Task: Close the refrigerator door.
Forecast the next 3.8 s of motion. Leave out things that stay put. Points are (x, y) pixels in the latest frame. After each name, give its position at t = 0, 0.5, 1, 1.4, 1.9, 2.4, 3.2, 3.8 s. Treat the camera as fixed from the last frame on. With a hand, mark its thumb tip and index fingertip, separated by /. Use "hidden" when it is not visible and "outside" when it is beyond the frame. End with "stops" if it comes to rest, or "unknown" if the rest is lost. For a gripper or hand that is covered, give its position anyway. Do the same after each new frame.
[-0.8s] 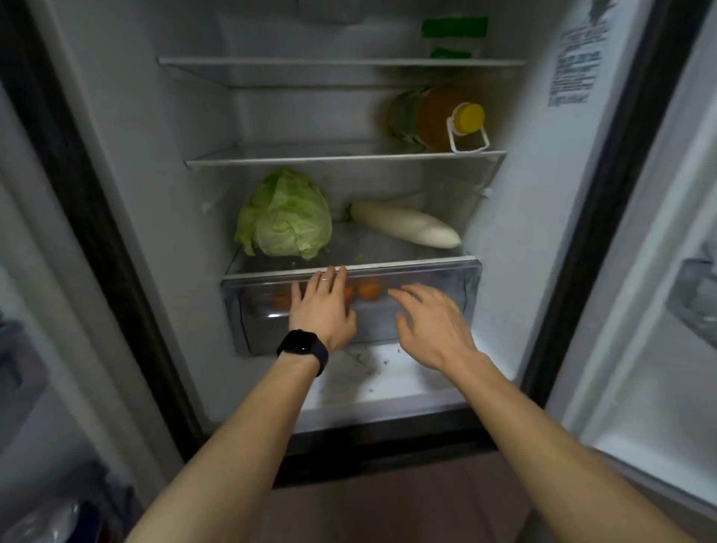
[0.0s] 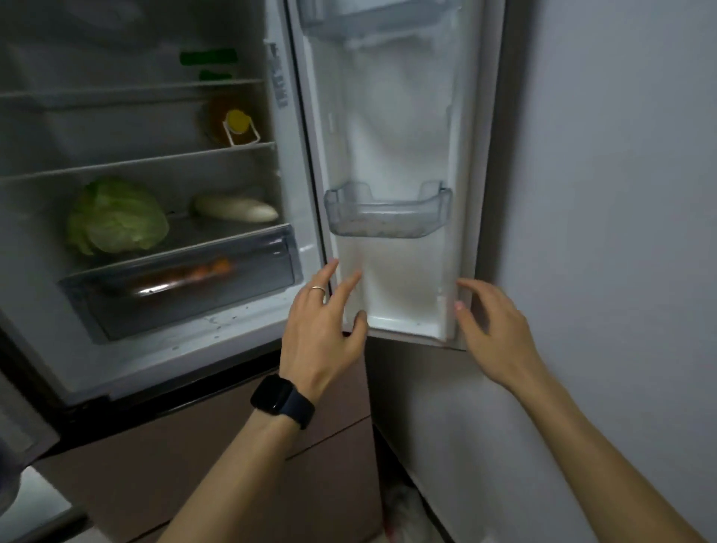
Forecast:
refrigerator door with empty shelves and a paper sheet: (394, 168) (382, 122) (373, 145) (277, 183) (256, 166) (255, 164) (238, 184) (238, 184)
left hand: (362, 313)/(356, 272) (443, 218)/(439, 183) (342, 243)/(351, 210) (223, 247)/(195, 199) (201, 240)/(142, 188) (175, 229)/(138, 188) (2, 472)/outside outside
right hand: (457, 304)/(456, 286) (491, 226)/(491, 226) (457, 276)/(472, 258) (320, 343)/(349, 282) (211, 343)/(237, 278) (195, 316)/(216, 268) (143, 442)/(125, 419) outside

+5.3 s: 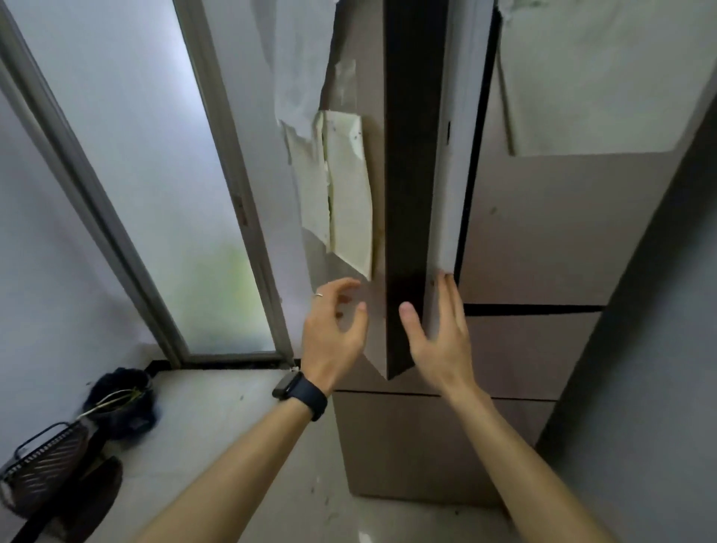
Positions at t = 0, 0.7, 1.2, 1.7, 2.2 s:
refrigerator door with soda cans and torn papers: (375, 179) (379, 101) (372, 108) (371, 124) (373, 128)
left hand: (366, 302)/(358, 279) (467, 187)/(456, 123) (473, 180)/(465, 123) (482, 167)/(467, 118) (482, 165)/(467, 116)
right hand: (400, 306)/(439, 265) (430, 264)/(472, 221) (436, 259)/(498, 222) (445, 251)/(500, 222) (477, 262)/(499, 219)

